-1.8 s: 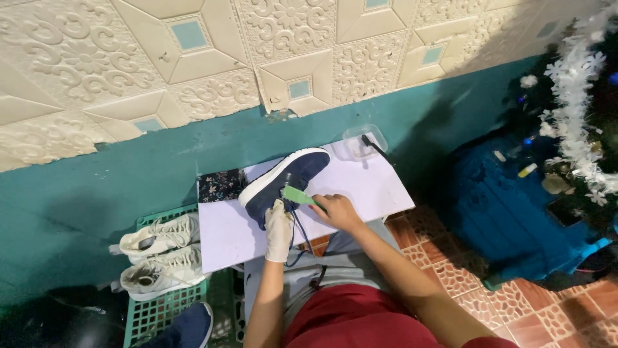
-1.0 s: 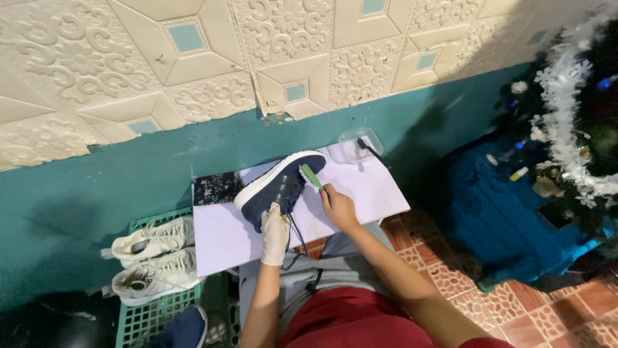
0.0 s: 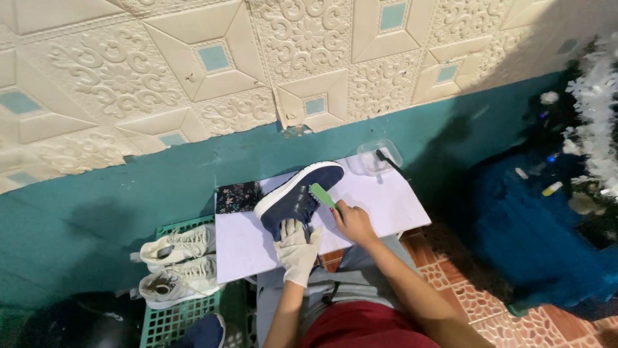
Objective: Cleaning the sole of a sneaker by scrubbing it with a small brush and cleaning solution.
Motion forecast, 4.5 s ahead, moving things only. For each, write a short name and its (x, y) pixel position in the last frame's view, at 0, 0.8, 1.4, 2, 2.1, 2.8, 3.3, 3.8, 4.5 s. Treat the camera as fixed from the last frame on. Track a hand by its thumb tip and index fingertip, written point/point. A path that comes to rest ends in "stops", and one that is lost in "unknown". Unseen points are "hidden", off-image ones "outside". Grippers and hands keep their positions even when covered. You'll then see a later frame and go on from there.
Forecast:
navy sneaker with white midsole: (297, 197) (306, 198) (311, 206) (307, 210) (307, 210) (307, 207) (301, 204) stops
left hand: (317, 231)/(299, 221) (298, 208)/(294, 217) (284, 227)/(287, 223) (219, 237)/(233, 227) (244, 236)/(227, 221) (304, 228)/(279, 213) (278, 215)/(265, 216) (284, 222)/(269, 225) (277, 215)/(270, 218)

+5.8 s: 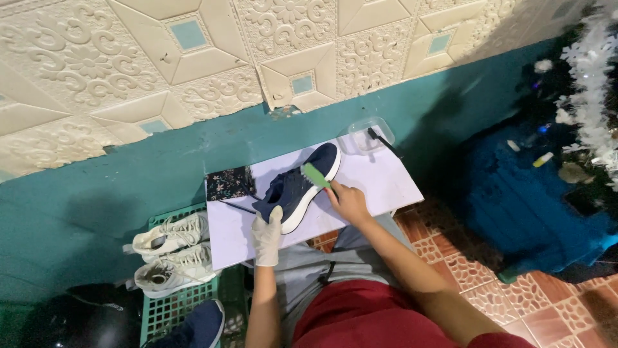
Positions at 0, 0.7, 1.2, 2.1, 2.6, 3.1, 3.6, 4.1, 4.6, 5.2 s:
green scrubbing brush: (317, 177) (320, 174) (325, 169) (320, 173) (319, 176) (327, 167) (316, 178) (318, 175) (314, 179) (318, 175)
left hand: (277, 205)/(270, 208) (296, 204)/(271, 193) (285, 205)/(265, 194) (284, 205)/(261, 198) (299, 211)/(269, 192) (299, 206)/(265, 194) (301, 209)/(270, 192) (304, 209)/(275, 189) (303, 208)/(276, 188) (299, 211)/(275, 192)

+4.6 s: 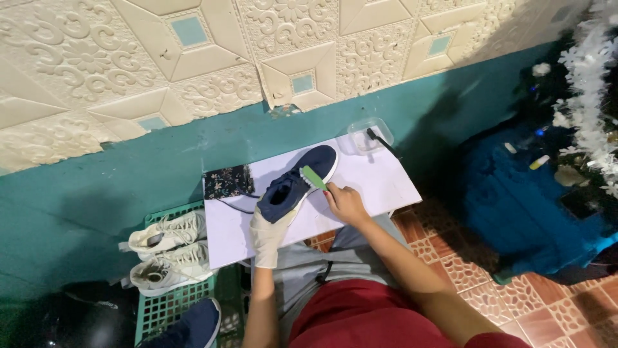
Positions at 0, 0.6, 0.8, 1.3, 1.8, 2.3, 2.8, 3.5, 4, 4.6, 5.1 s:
green scrubbing brush: (314, 179) (318, 175) (317, 176) (320, 171) (318, 174) (321, 169) (323, 169) (324, 167) (323, 169) stops

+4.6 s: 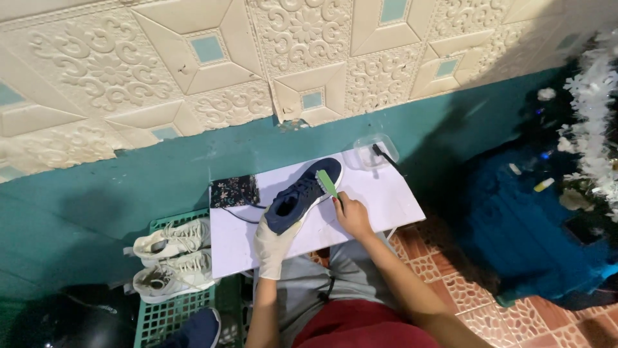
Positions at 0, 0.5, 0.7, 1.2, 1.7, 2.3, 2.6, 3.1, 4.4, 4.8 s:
green scrubbing brush: (327, 184) (327, 185) (329, 180) (328, 183) (331, 181) (415, 172) (428, 139) (411, 133) (401, 157) (364, 161)
right hand: (334, 200)/(337, 200) (334, 200)/(337, 200) (336, 197)/(338, 196) (334, 199)/(337, 198) (337, 198)/(340, 197) (412, 191)/(397, 191) (427, 151)/(415, 156) (412, 142)/(404, 148) (404, 171)/(408, 165) (370, 168)/(369, 167)

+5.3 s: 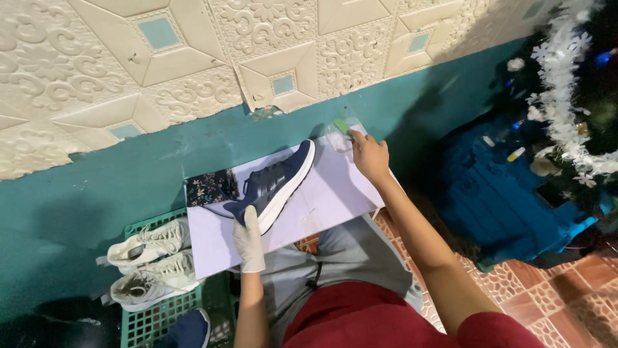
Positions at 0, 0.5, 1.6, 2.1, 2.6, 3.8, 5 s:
green scrubbing brush: (345, 129) (344, 142) (302, 176) (311, 171) (302, 170) (317, 155) (311, 163)
left hand: (249, 207)/(244, 210) (262, 209)/(225, 200) (252, 197)/(242, 193) (255, 200)/(241, 193) (255, 205)/(239, 193) (260, 203)/(240, 191) (266, 206)/(232, 194)
right hand: (357, 145)/(351, 135) (355, 155)/(352, 148) (314, 199)/(305, 182) (322, 189)/(322, 180) (317, 185)/(316, 181) (327, 172)/(327, 170) (320, 178)/(324, 175)

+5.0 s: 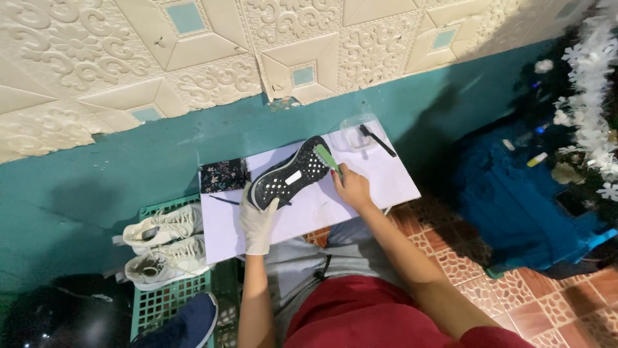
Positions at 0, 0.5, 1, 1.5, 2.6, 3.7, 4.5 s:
green scrubbing brush: (326, 158) (322, 161) (322, 159) (316, 169) (318, 166) (323, 159) (324, 159)

